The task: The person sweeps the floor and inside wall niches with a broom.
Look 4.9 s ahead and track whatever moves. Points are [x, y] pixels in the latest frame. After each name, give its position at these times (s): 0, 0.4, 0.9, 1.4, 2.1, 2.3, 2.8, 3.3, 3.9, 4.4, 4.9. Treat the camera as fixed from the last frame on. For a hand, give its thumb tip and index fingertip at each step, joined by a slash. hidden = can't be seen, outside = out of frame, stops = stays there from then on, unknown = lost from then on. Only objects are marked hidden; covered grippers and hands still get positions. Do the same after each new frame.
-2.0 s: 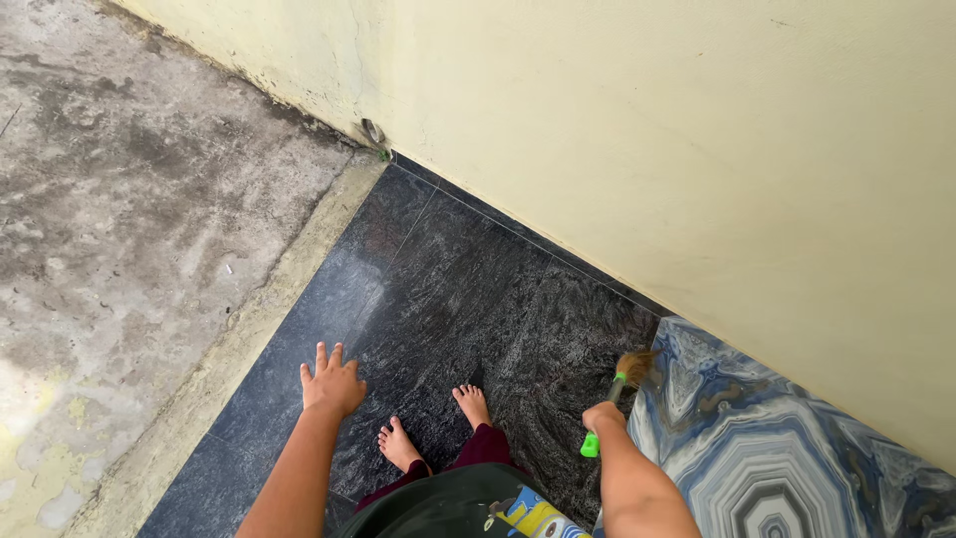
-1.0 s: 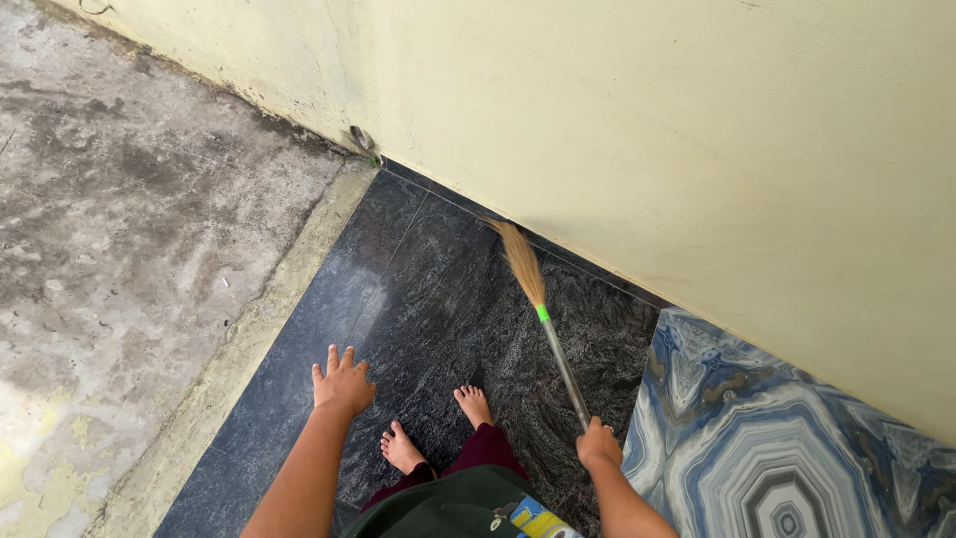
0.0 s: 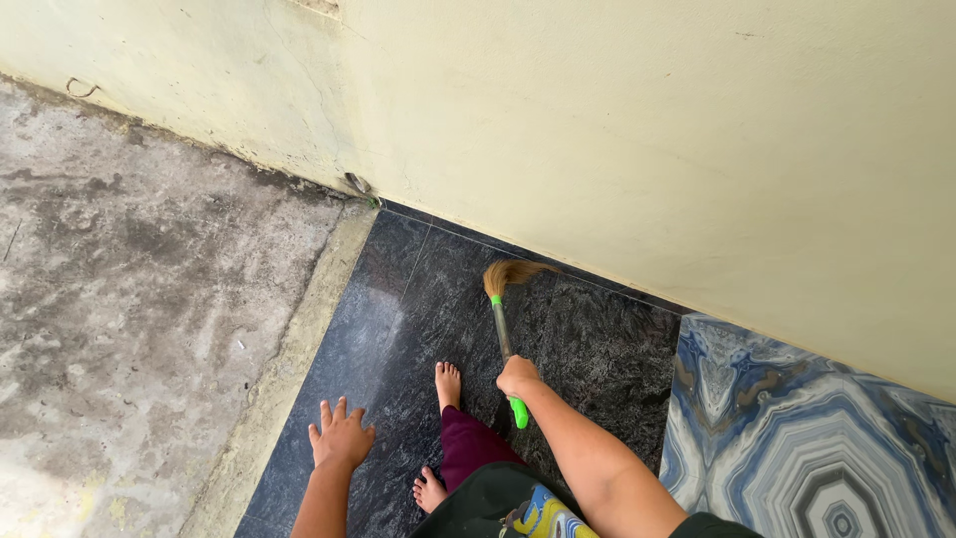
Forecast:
grass broom with silver and green handle: [497, 306] [396, 256] [330, 249] [560, 349] [369, 360] [360, 336] [561, 412] [491, 456] [446, 428] [632, 501] [382, 332]
left hand: [372, 428]/[362, 408] [321, 378]/[308, 361] [313, 328]/[307, 314] [358, 285]/[359, 266] [320, 345]/[328, 324] [329, 342]/[340, 318] [371, 354]/[378, 339] [378, 419]/[383, 398] [388, 436]/[393, 412] [359, 393]/[366, 368] [313, 352]/[319, 331]
right hand: [509, 381]/[510, 381] [414, 322]/[419, 319] [449, 310]/[437, 281] [563, 459]/[582, 449] [414, 445]/[418, 413] [422, 434]/[417, 400] outside outside outside outside [402, 436]/[419, 402]

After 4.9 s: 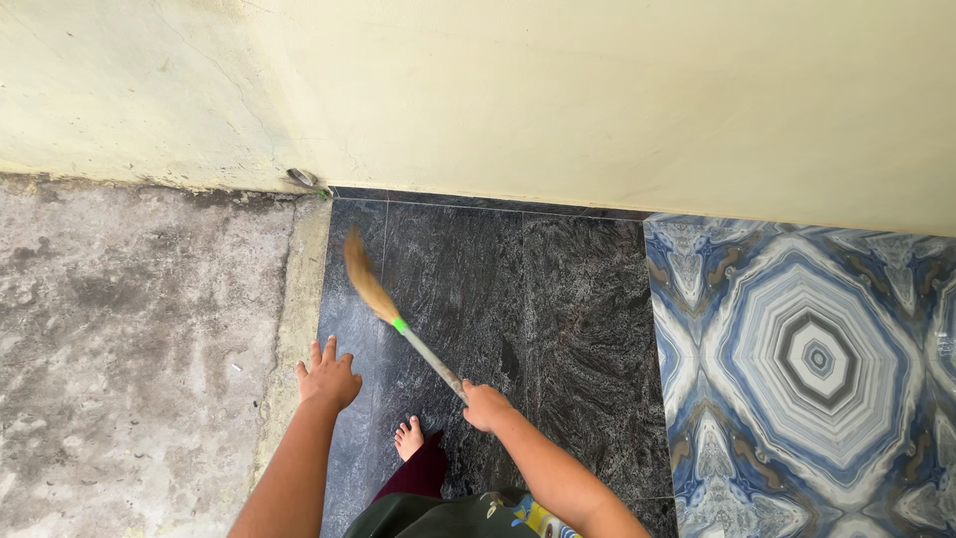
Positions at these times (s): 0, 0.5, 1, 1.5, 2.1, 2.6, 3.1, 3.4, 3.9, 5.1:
grass broom with silver and green handle: [405, 330] [461, 310] [608, 395] [434, 388] [691, 452] [473, 425] [419, 404] [620, 418] [469, 454] [526, 481]
left hand: [356, 377]/[350, 355] [369, 355]/[365, 336] [385, 343]/[383, 325] [437, 368]/[435, 350] [458, 405]/[458, 386] [415, 408]/[411, 387] [381, 415]/[381, 390] [379, 419]/[380, 397] [377, 417]/[381, 398] [384, 426]/[386, 409]
right hand: [468, 411]/[466, 376] [539, 431]/[537, 393] [596, 475]/[605, 465] [520, 459]/[504, 425] outside/[689, 533] [530, 532]/[529, 492] [527, 510]/[520, 475] outside/[638, 521] outside/[511, 528] outside

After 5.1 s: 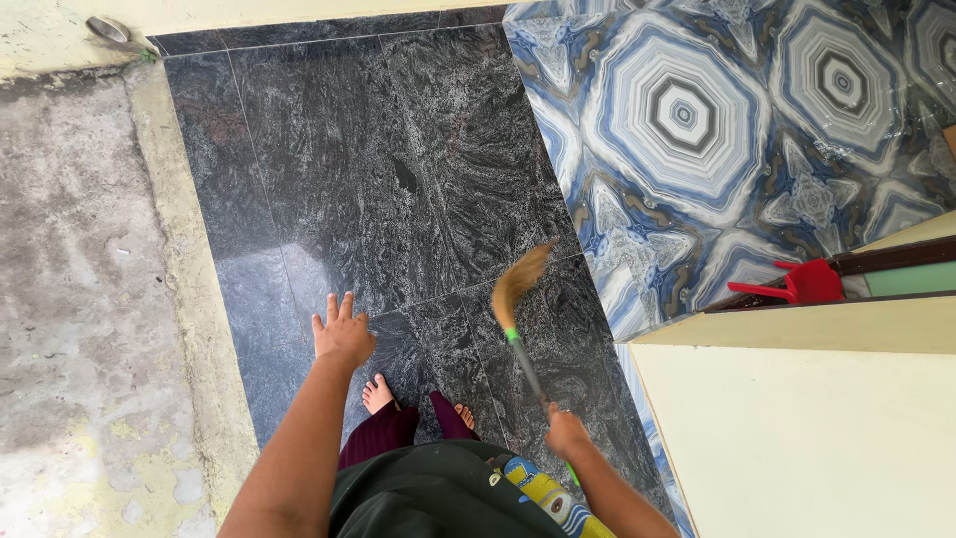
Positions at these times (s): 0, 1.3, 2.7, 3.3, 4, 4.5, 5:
grass broom with silver and green handle: [514, 339] [499, 283] [478, 235] [343, 212] [456, 158] [217, 246] [522, 180]
left hand: [369, 335]/[363, 320] [369, 321]/[360, 306] [343, 300]/[331, 287] [312, 268]/[302, 252] [277, 245]/[268, 232] [281, 225]/[272, 210] [312, 172]/[308, 155]
right hand: [551, 432]/[555, 398] [548, 358]/[547, 327] [530, 309]/[521, 291] [497, 277]/[474, 251] [474, 253]/[493, 219] [392, 247]/[363, 239] [497, 275]/[521, 267]

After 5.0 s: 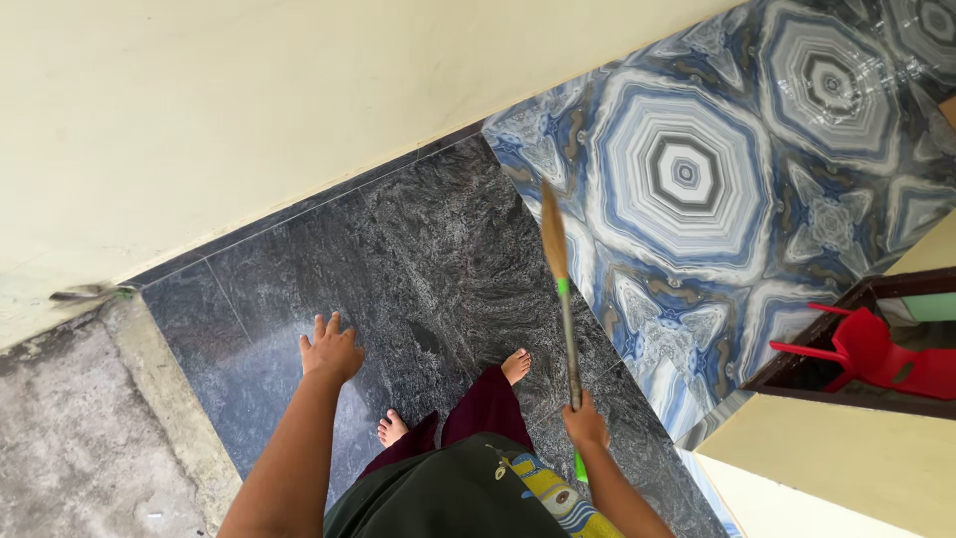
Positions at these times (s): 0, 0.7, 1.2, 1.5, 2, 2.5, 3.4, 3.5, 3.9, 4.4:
grass broom with silver and green handle: [563, 294] [568, 308] [506, 139] [513, 127] [622, 144] [623, 231] [687, 191] [692, 216] [618, 163] [702, 138]
left hand: [359, 351]/[351, 331] [438, 248]/[437, 231] [502, 196]/[481, 208] [520, 182]/[509, 192] [599, 182]/[591, 175] [540, 100]/[557, 93] [610, 88]/[617, 65] [628, 85]/[635, 63] [665, 87]/[671, 68] [687, 74]/[692, 58]
right hand: [561, 403]/[583, 386] [546, 379]/[551, 377] [542, 241]/[536, 228] [555, 191]/[548, 193] [588, 209]/[595, 209] [593, 258]/[595, 262] [656, 241]/[656, 245] [659, 247]/[660, 254] [619, 219]/[618, 216] [710, 224]/[717, 211]

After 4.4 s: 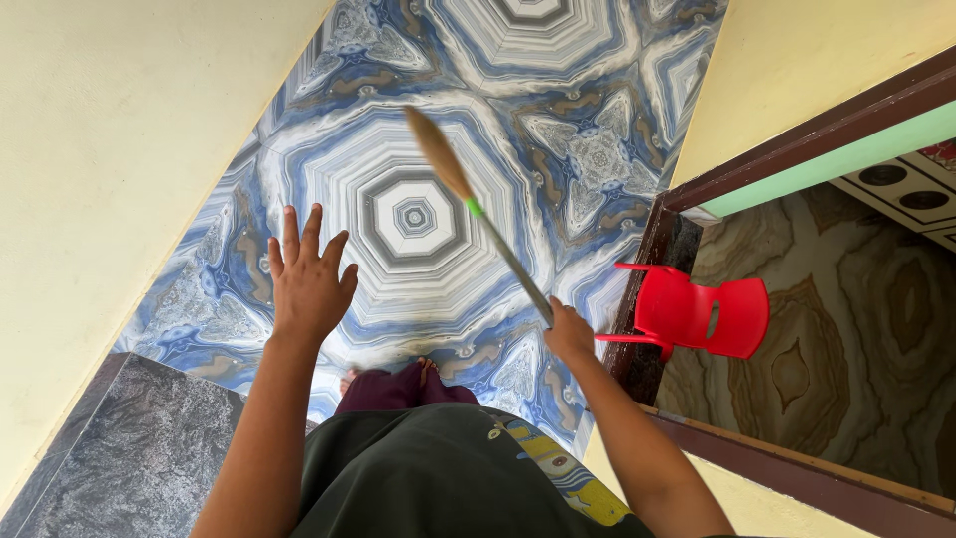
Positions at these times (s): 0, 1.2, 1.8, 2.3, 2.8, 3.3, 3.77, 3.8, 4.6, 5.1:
grass broom with silver and green handle: [478, 212] [505, 123] [493, 152] [473, 92] [662, 104] [541, 37] outside [671, 2] outside outside
left hand: [352, 268]/[343, 235] [412, 92]/[406, 67] [421, 63]/[415, 40] [464, 15]/outside outside outside outside outside outside outside
right hand: [550, 331]/[552, 297] [558, 239]/[564, 215] [525, 215]/[526, 205] [558, 171]/[553, 154] [640, 154]/[655, 155] [604, 94]/[591, 79] [662, 66]/[670, 67] [663, 62]/[671, 66] outside outside

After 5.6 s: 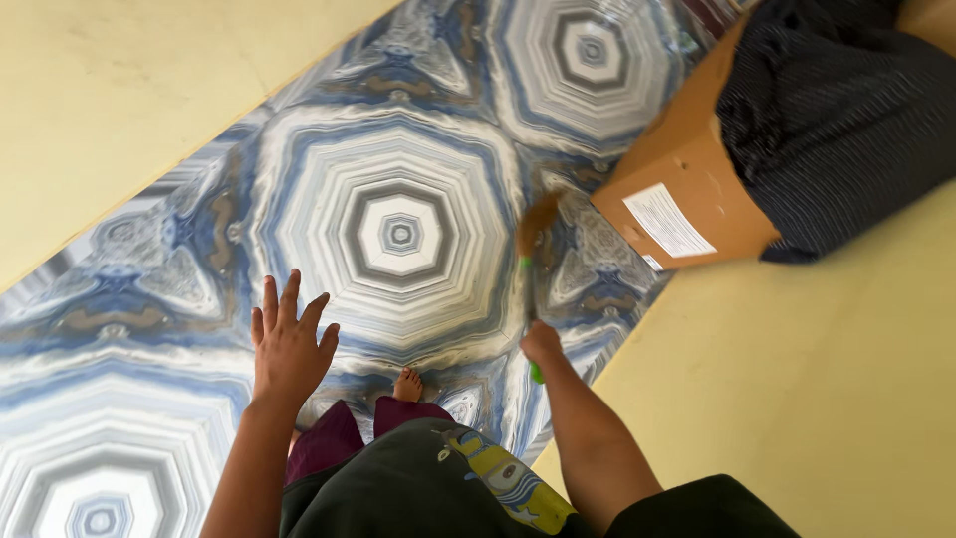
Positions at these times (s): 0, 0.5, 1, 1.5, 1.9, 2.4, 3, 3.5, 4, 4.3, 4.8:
grass broom with silver and green handle: [526, 269] [302, 315] [474, 228] [328, 350] [167, 393] [286, 209] [13, 423] [196, 247] [168, 412] [81, 510] [374, 331]
left hand: [336, 328]/[326, 297] [302, 360]/[282, 332] [260, 381]/[246, 351] [195, 408]/[178, 379] [110, 435]/[86, 408] [40, 469]/[10, 451] [29, 463]/outside [62, 461]/[31, 449] [127, 477]/[99, 459] [141, 495]/[114, 477] outside
right hand: [524, 338]/[531, 326] [412, 355]/[391, 327] [509, 328]/[517, 304] [413, 421]/[409, 386] [319, 398]/[299, 376] [308, 266]/[319, 266] [149, 389]/[157, 383] [285, 271]/[281, 264] [269, 424]/[256, 403] [253, 463]/[237, 443] [388, 390]/[396, 388]

